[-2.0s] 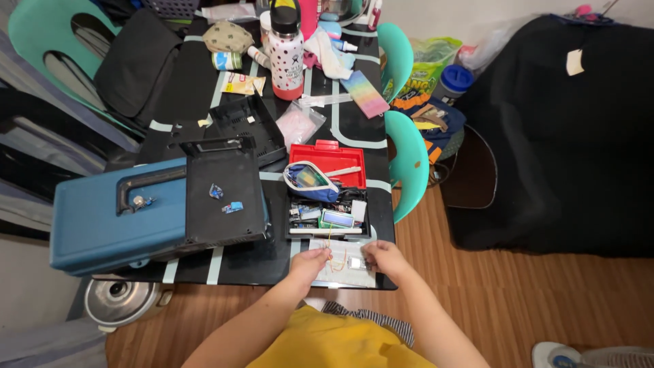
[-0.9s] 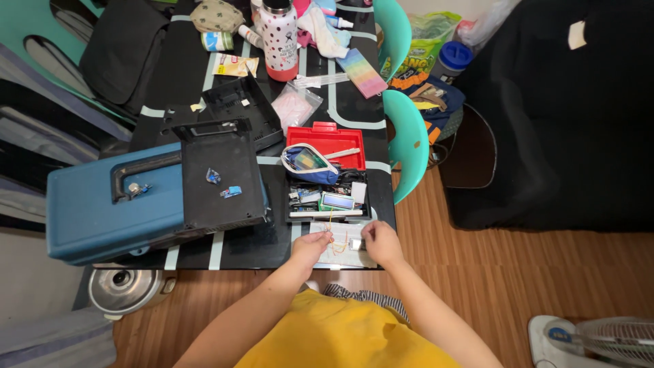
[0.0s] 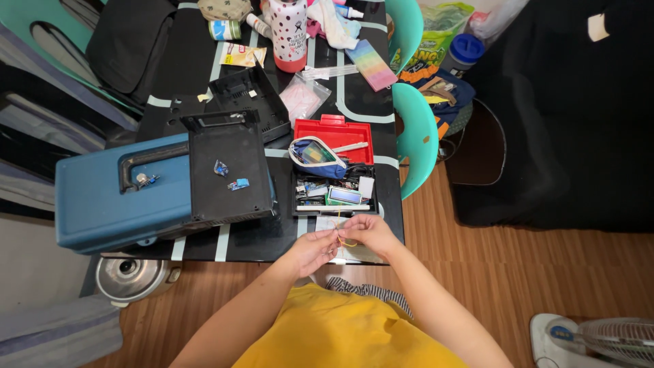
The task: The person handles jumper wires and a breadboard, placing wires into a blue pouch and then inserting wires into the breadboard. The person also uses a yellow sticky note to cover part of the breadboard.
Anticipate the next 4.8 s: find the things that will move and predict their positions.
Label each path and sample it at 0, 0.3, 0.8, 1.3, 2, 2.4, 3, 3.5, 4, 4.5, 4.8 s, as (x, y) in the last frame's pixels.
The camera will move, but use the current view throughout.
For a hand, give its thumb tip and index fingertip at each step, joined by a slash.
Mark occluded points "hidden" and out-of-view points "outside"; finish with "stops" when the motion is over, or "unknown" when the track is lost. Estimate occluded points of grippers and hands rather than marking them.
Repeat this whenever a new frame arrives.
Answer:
right hand: (343, 235)/(346, 227) (345, 236)/(347, 224) (351, 249)/(352, 250) (363, 246)/(362, 234) (361, 245)/(360, 229) (360, 247)/(359, 231) (373, 249)/(377, 236) (353, 247)/(358, 233) stops

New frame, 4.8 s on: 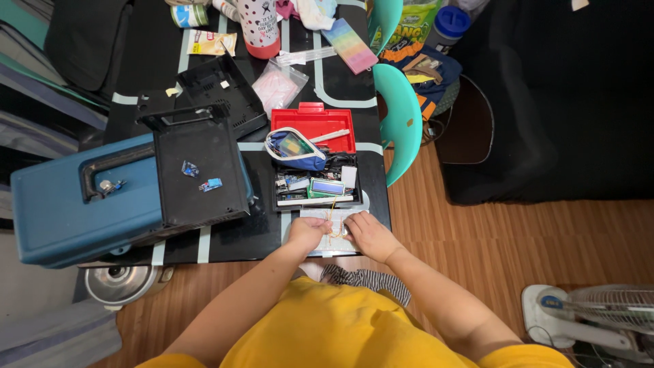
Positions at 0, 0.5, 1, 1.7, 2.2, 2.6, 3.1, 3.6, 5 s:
bunch of yellow and orange jumper wires: (334, 225) (333, 226) (298, 158) (327, 152) (319, 161) (319, 161) (317, 159) hidden (297, 160)
blue pouch with white zipper: (295, 149) (295, 149) (295, 148) (303, 156) (310, 158) (308, 154) (310, 155) (299, 157) (304, 157)
single thin jumper wire: hidden hidden (340, 232) (340, 232) (340, 232) (340, 232) (340, 232) (340, 232) (316, 170)
left hand: (329, 225)/(326, 224) (326, 225)/(324, 222) (296, 155)/(297, 153) (314, 160)/(314, 163) (302, 161)/(301, 169) (315, 167)/(310, 169) (307, 159)/(308, 158) (321, 177)/(323, 163) (308, 180)/(319, 176)
right hand: (343, 235)/(345, 219) (346, 168)/(346, 166) (315, 176)/(313, 167) (333, 169)/(324, 166) (332, 166)/(332, 163) (332, 165)/(333, 161) (333, 159)/(334, 140) (330, 164)/(330, 159) (361, 221)/(360, 215)

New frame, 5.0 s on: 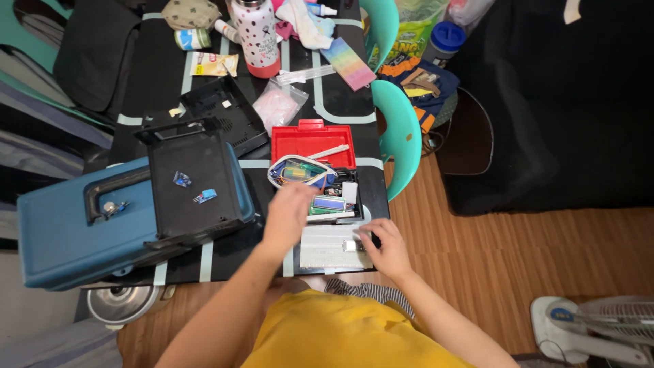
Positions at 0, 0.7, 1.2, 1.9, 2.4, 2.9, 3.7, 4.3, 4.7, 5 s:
white breadboard: (336, 246) (336, 246) (336, 246) (336, 246) (336, 246) (336, 246) (336, 246) (353, 262) (340, 263) (319, 251)
small black microcontroller board: (355, 245) (355, 245) (355, 245) (355, 245) (355, 245) (355, 245) (355, 245) (368, 243) (345, 247) (315, 236)
single thin jumper wire: (315, 187) (296, 181) (294, 178) hidden hidden hidden hidden hidden hidden hidden
left hand: (307, 197)/(318, 193) (294, 171)/(295, 165) (282, 172)/(271, 179) (323, 230)/(326, 216) (353, 257)/(354, 239) (347, 268)/(336, 233) (346, 278)/(339, 230) (382, 283)/(346, 240) (336, 217)/(334, 231) (307, 213)/(302, 225)
right hand: (361, 236)/(360, 231) (300, 184)/(297, 185) (308, 178)/(309, 182) (339, 172)/(340, 171) (367, 262)/(372, 250) (350, 253)/(351, 243) (372, 254)/(374, 243) (389, 238)/(381, 240) (365, 228)/(359, 225) (334, 211)/(332, 218)

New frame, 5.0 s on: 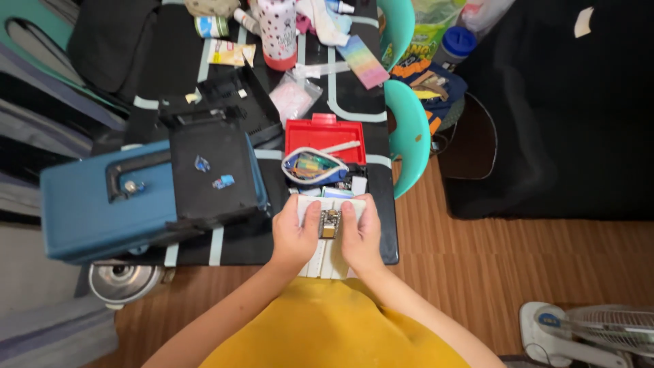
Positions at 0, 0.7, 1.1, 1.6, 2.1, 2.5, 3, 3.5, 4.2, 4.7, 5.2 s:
white breadboard: (329, 239) (301, 178) (299, 166) (302, 169) (307, 185) (307, 185) (307, 183) (304, 173) (299, 216) stops
small black microcontroller board: (329, 224) (291, 172) (290, 166) (284, 170) (293, 187) (293, 186) (294, 183) (290, 172) (297, 177) (299, 183) (303, 172)
left hand: (319, 202)/(314, 214) (288, 162)/(282, 162) (282, 167)/(282, 162) (305, 169)/(278, 163) (292, 180)/(292, 181) (291, 182)/(290, 182) (292, 180)/(291, 177) (285, 178)/(292, 168) (299, 149)/(302, 144) (298, 152)/(302, 158) (300, 155)/(305, 159)
right hand: (345, 202)/(342, 209) (327, 158)/(312, 148) (319, 162)/(325, 133) (323, 168)/(321, 162) (324, 176)/(325, 180) (325, 175)/(324, 180) (324, 171)/(325, 178) (330, 170)/(326, 158) (302, 148)/(306, 161) (301, 149)/(309, 166) (298, 153)/(305, 165)

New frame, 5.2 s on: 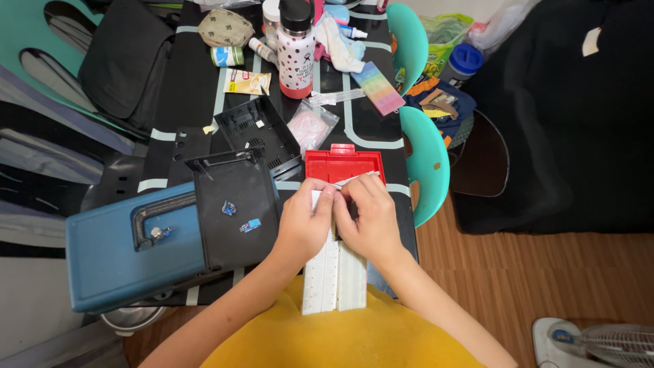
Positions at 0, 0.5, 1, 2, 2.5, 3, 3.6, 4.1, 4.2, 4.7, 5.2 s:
small black microcontroller board: (344, 216) (345, 216) (348, 214) (349, 214) (347, 219) (345, 224) (353, 218) (353, 223) (353, 223) (356, 222) (359, 223)
left hand: (332, 190)/(335, 192) (330, 193)/(334, 199) (324, 190)/(333, 196) (323, 195)/(335, 201) (327, 199)/(339, 204) (323, 194)/(334, 194) (355, 253)/(337, 171) (360, 253)/(342, 179) (362, 253)/(342, 180) (353, 252)/(340, 181) (350, 254)/(339, 185)
right hand: (335, 192)/(341, 203) (333, 195)/(344, 207) (331, 195)/(338, 207) (331, 195)/(338, 210) (332, 196)/(339, 208) (352, 244)/(340, 205) (351, 242)/(351, 198) (351, 247)/(352, 200) (351, 247)/(352, 200) (353, 247)/(354, 196) (358, 249)/(350, 201)

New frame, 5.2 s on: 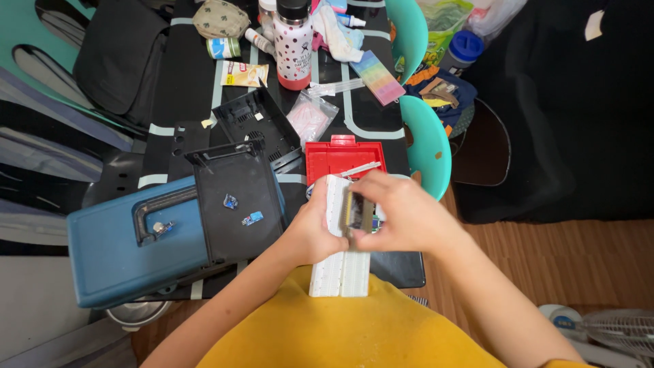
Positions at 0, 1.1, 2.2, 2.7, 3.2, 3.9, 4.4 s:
white breadboard: (341, 241) (305, 257) (311, 240) (322, 240) (321, 245) (293, 233) (293, 218)
left hand: (350, 244)/(337, 176) (310, 243)/(298, 229) (317, 225)/(306, 217) (337, 229)/(328, 221) (333, 230)/(326, 227) (298, 215)/(289, 214) (298, 207)/(290, 204)
right hand: (357, 239)/(348, 191) (357, 210)/(355, 208) (352, 198)/(351, 184) (348, 197)/(347, 194) (347, 198)/(350, 202) (351, 187)/(354, 186) (346, 186)/(345, 172)

